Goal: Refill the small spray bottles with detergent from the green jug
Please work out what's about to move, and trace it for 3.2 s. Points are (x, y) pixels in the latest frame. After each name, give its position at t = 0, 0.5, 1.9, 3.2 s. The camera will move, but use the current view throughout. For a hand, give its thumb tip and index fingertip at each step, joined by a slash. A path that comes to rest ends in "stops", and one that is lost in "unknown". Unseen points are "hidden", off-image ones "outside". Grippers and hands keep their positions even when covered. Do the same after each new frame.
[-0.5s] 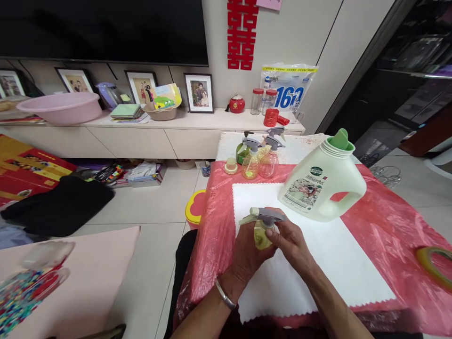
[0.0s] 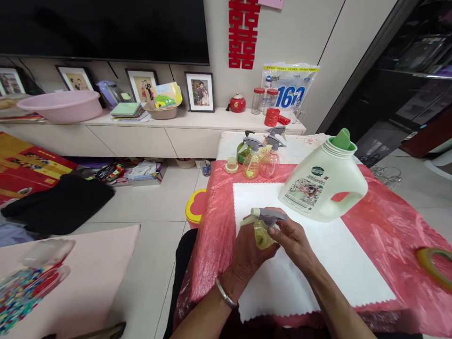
round clear spray bottle with grey trigger: (263, 234) (264, 233) (273, 223) (282, 238)
right hand: (267, 228)/(262, 215) (267, 228)/(260, 214) (284, 213)/(284, 200) (282, 259)/(282, 225)

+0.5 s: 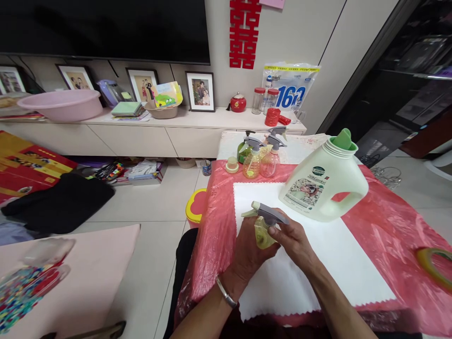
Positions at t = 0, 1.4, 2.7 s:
round clear spray bottle with grey trigger: (264, 233) (274, 223) (282, 238)
left hand: (279, 235)/(274, 225) (276, 250)/(270, 210) (281, 257)/(272, 219)
right hand: (267, 227)/(261, 213) (285, 212)/(284, 200) (283, 259)/(283, 225)

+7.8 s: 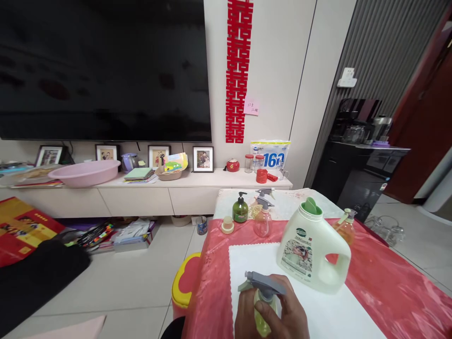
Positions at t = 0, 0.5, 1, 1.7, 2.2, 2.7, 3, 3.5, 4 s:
grey trigger spray head with tube: (263, 285) (269, 297) (272, 295) (284, 291) (272, 275) (265, 266) stops
left hand: (274, 302)/(267, 289) (275, 306)/(268, 286) (278, 310)/(271, 296) (279, 316)/(264, 282) (275, 321)/(258, 286) stops
right hand: (260, 300)/(261, 283) (271, 304)/(262, 278) (266, 304)/(261, 281) (271, 299)/(264, 276) unknown

